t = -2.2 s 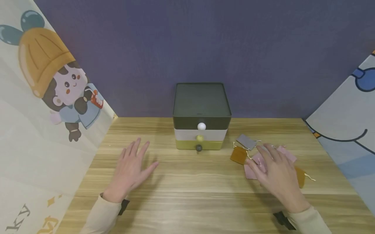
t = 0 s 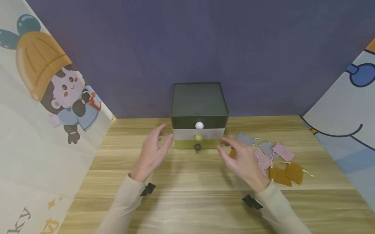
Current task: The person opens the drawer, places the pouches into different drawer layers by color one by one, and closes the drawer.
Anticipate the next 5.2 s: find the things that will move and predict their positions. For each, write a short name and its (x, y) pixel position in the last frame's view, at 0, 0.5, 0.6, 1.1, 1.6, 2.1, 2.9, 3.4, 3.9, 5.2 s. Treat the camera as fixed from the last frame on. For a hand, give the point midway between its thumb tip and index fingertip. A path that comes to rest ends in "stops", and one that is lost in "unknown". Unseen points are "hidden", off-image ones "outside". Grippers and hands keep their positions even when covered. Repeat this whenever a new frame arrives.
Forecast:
dark green drawer with white knob: (200, 122) (200, 122) (200, 122) (200, 122) (200, 122) (200, 122) (200, 125) (201, 127) (201, 129) (201, 135)
left hand: (171, 130) (173, 126) (173, 125) (174, 119) (175, 114) (173, 114) (173, 112) (173, 108) (174, 106) (176, 105)
right hand: (221, 145) (218, 142) (217, 141) (209, 135) (204, 129) (200, 127) (201, 130) (202, 134) (201, 138) (202, 150)

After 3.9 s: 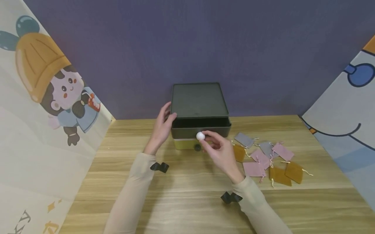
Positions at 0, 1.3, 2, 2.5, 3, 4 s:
right hand: (202, 138) (203, 151) (212, 148) (241, 134) (245, 141) (243, 159)

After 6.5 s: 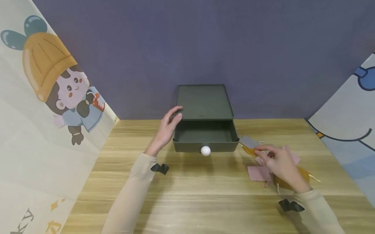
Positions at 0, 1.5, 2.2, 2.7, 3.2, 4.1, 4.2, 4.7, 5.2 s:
orange drawstring pouch: (250, 151) (252, 139) (252, 136) (248, 133) (241, 133) (224, 132) (220, 132) (216, 131) (210, 128)
right hand: (258, 153) (261, 141) (261, 139) (258, 136) (251, 136) (233, 132) (229, 133) (223, 132) (217, 128)

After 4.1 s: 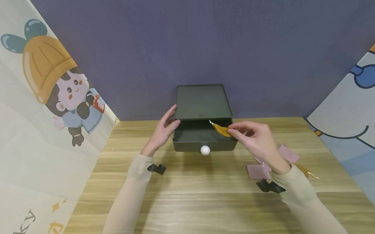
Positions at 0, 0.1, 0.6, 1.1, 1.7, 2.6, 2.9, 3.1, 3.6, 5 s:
orange drawstring pouch: (223, 131) (219, 131) (215, 130) (209, 128) (209, 133) stops
right hand: (231, 131) (228, 132) (222, 131) (216, 127) (213, 127) (220, 126) (223, 127) (226, 128) (234, 133) (259, 163)

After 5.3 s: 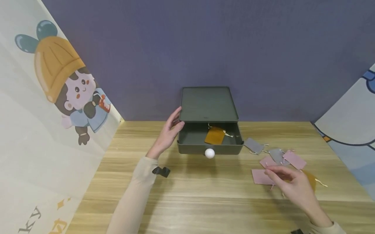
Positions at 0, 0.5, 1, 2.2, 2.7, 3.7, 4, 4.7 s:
orange drawstring pouch: hidden (286, 184) (286, 184) (287, 183) (287, 182) (287, 178) (288, 177) (288, 175)
right hand: (270, 173) (281, 178) (292, 181) (292, 187) (293, 188) (295, 186) (296, 185) (294, 182)

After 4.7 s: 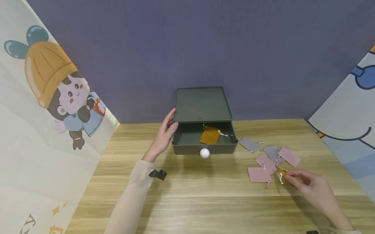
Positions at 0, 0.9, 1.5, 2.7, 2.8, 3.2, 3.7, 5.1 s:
orange drawstring pouch: (282, 172) (282, 170) (277, 165) (261, 155) (260, 155) (259, 150) (254, 145) (239, 131)
right hand: (289, 178) (288, 175) (283, 168) (268, 160) (268, 159) (265, 154) (262, 150) (248, 136)

